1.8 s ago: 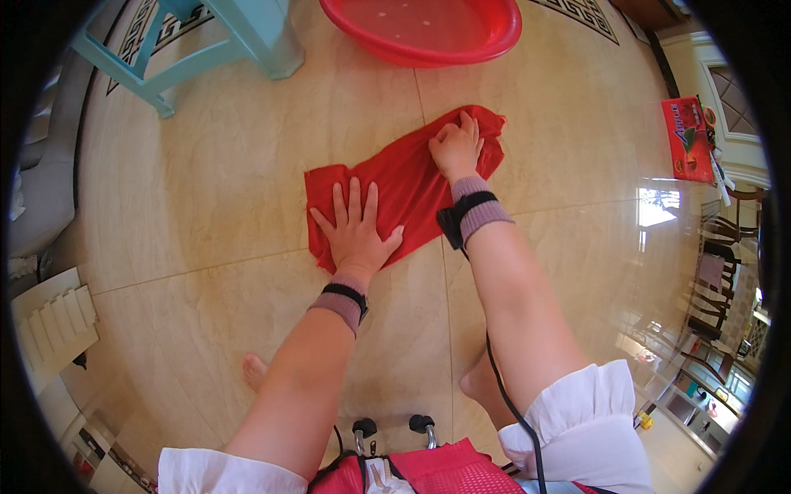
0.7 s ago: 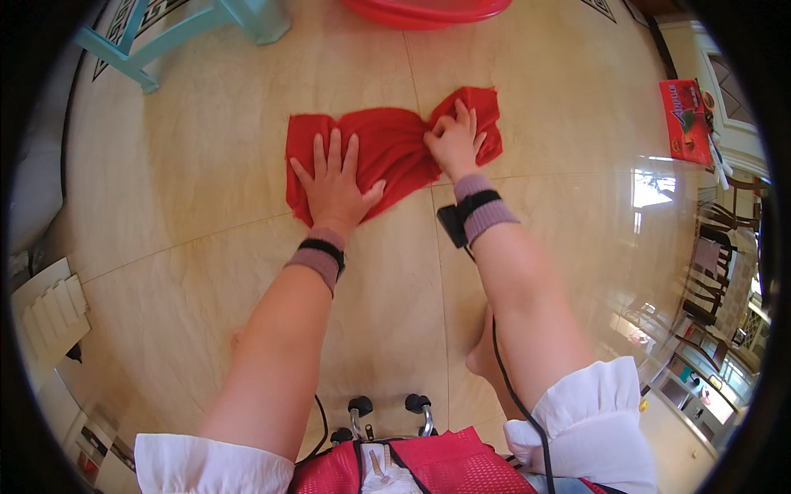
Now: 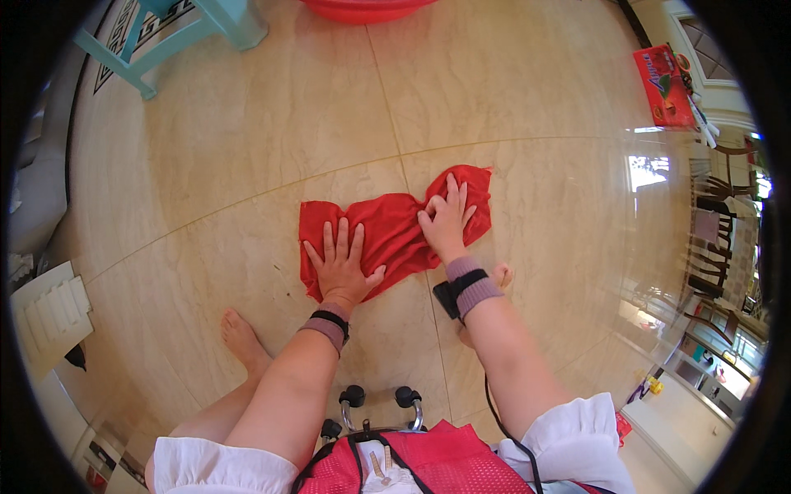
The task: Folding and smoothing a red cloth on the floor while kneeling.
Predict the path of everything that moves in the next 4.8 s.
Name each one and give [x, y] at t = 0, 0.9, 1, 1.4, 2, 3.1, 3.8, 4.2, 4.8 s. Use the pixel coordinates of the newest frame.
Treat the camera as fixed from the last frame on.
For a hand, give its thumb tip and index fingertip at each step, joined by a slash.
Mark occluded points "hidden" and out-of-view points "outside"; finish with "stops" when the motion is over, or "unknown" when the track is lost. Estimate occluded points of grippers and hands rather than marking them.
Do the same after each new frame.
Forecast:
red cloth: [393, 235] [350, 152] [355, 139] [434, 184] [434, 275] [500, 259] [430, 323] [514, 278] [464, 354]
left hand: [381, 269]/[361, 225] [344, 163]/[308, 137] [351, 164]/[319, 132] [419, 217]/[412, 169] [420, 299]/[427, 252] [476, 282]/[495, 237] [406, 346]/[426, 293] [486, 304]/[514, 256] [430, 363]/[478, 341]
right hand: [421, 214]/[429, 213] [345, 133]/[342, 94] [360, 122]/[364, 80] [449, 181]/[485, 152] [434, 284]/[474, 263] [511, 261]/[544, 249] [427, 329]/[464, 303] [520, 285]/[553, 269] [458, 364]/[486, 371]

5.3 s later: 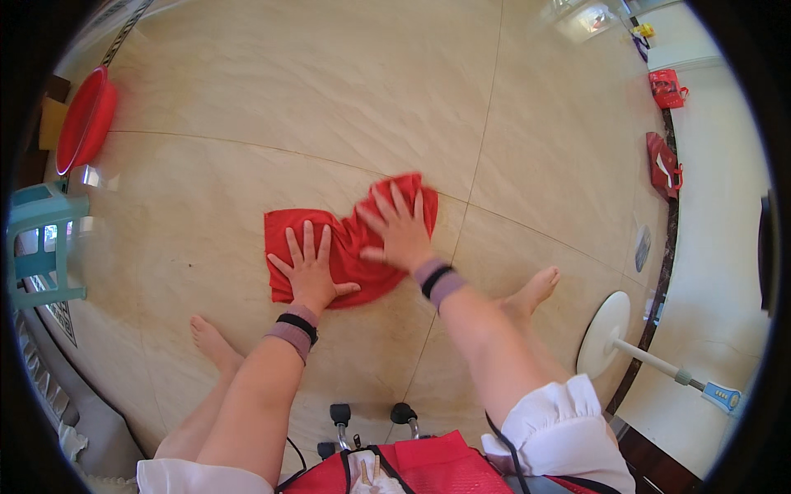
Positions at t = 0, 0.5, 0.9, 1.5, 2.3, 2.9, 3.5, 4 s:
red cloth: [351, 247] [438, 161] [426, 242] [430, 226] [447, 153] [428, 201] [445, 150] [426, 229]
left hand: [355, 289]/[326, 225] [429, 201]/[419, 139] [411, 290]/[417, 226] [420, 264]/[419, 198] [443, 186]/[439, 125] unknown
right hand: [364, 253]/[362, 203] [463, 154]/[487, 124] [452, 248]/[479, 225] [460, 211]/[482, 185] [481, 137]/[489, 112] [462, 204]/[471, 172] [479, 133]/[486, 106] [441, 243]/[474, 220]

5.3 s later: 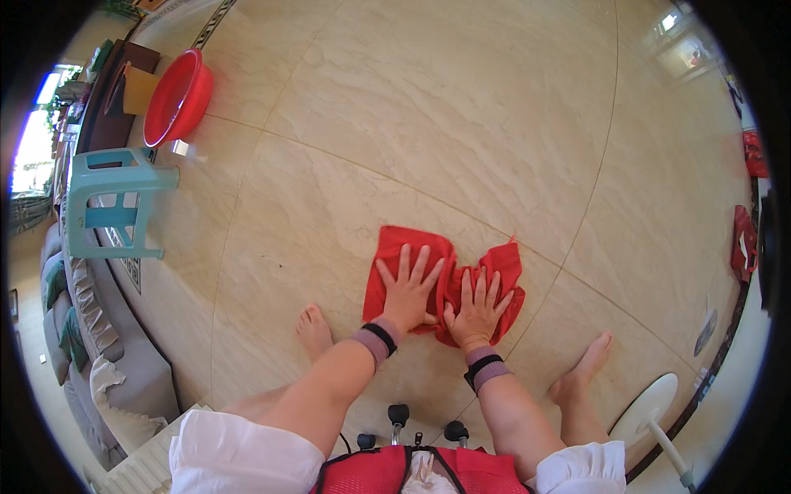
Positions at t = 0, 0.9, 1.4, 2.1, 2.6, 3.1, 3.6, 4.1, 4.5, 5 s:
red cloth: [445, 287] [416, 233] [494, 260] [398, 207] [375, 198] [484, 258] [533, 286] [490, 255] [405, 215] [378, 199]
left hand: [433, 320]/[439, 258] [395, 203]/[390, 175] [478, 246]/[480, 218] [362, 185]/[357, 161] [349, 174]/[341, 154] [464, 235]/[462, 210] [531, 276]/[538, 257] [464, 237]/[470, 214] [372, 190]/[365, 163] [344, 171]/[334, 146]
right hand: [448, 304]/[466, 270] [425, 258]/[446, 225] [511, 277]/[542, 256] [407, 225]/[431, 190] [390, 218]/[409, 182] [500, 282]/[529, 254] [539, 303]/[571, 283] [500, 272]/[535, 249] [411, 236]/[436, 200] [386, 225]/[405, 187]

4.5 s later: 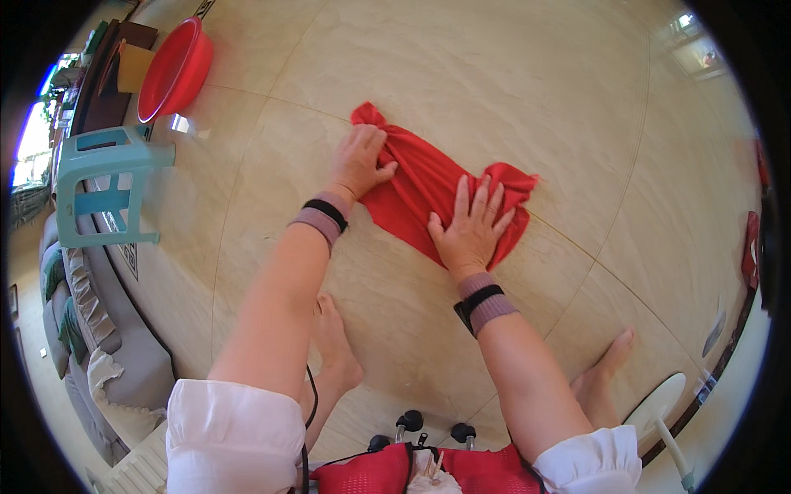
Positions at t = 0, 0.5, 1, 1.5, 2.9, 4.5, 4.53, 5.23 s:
red cloth: [429, 193] [399, 174] [506, 238] [567, 284] [529, 227] [468, 198] [460, 201] [423, 335]
left hand: [391, 164]/[385, 133] [360, 143]/[349, 115] [475, 207]/[473, 177] [557, 262]/[564, 238] [519, 248]/[535, 194] [450, 222]/[459, 164] [442, 236]/[449, 178] [415, 338]/[399, 292]
right hand: [435, 216]/[465, 177] [407, 203]/[430, 161] [524, 260]/[555, 230] [572, 296]/[604, 278] [532, 246]/[571, 216] [467, 225]/[508, 194] [458, 238]/[497, 206] [422, 349]/[431, 323]

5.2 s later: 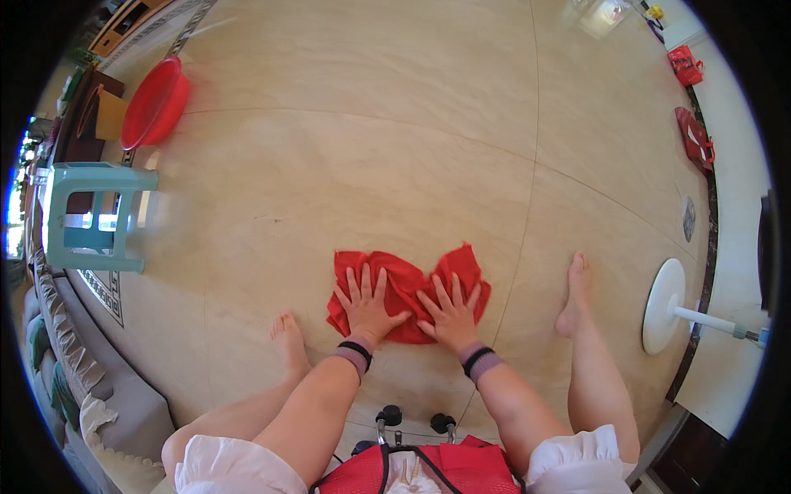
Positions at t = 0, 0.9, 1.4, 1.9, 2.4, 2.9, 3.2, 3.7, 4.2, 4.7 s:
red cloth: [408, 296] [460, 264] [437, 318] [487, 210] [464, 209] [416, 328] [449, 274] [452, 146] [373, 260] [389, 322]
left hand: [402, 305]/[374, 261] [451, 295]/[439, 252] [422, 355]/[426, 299] [469, 246]/[496, 185] [457, 244]/[463, 183] [402, 363]/[414, 311] [429, 307]/[459, 250] [421, 165]/[441, 110] [355, 292]/[347, 224] [366, 348]/[385, 292]
right hand: [412, 312]/[411, 280] [468, 277]/[490, 238] [435, 335]/[462, 293] [483, 241]/[506, 199] [464, 237]/[483, 194] [410, 357]/[424, 311] [437, 303]/[467, 259] [453, 172]/[491, 140] [380, 306]/[401, 253] [386, 354]/[421, 309]

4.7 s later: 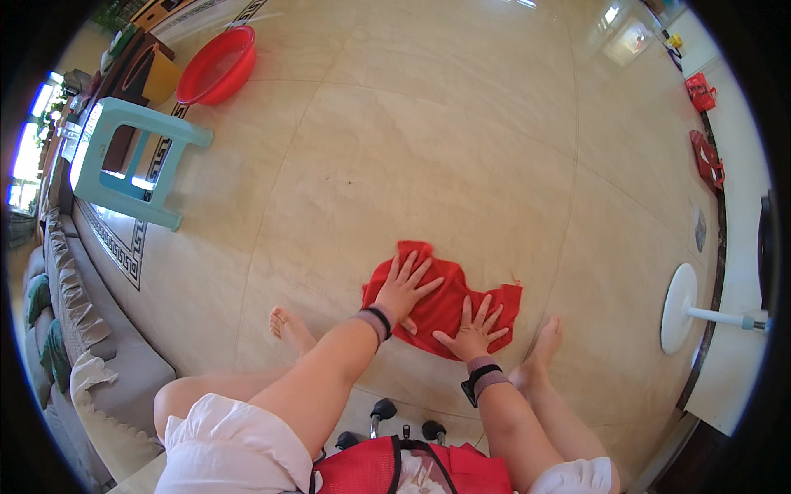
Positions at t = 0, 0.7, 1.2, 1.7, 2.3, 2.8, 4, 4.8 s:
red cloth: [441, 304] [476, 142] [394, 175] [416, 305] [476, 213] [423, 164] [468, 171] [449, 284]
left hand: [416, 329]/[443, 272] [446, 153]/[466, 105] [380, 201]/[368, 144] [406, 340]/[399, 281] [449, 240]/[491, 194] [408, 196]/[410, 136] [468, 208]/[443, 154] [409, 323]/[450, 275]
right hand: [435, 337]/[472, 295] [463, 166]/[503, 138] [401, 212]/[421, 163] [419, 345]/[434, 297] [464, 233]/[508, 211] [414, 200]/[443, 161] [484, 180]/[492, 139] [435, 311]/[483, 273]

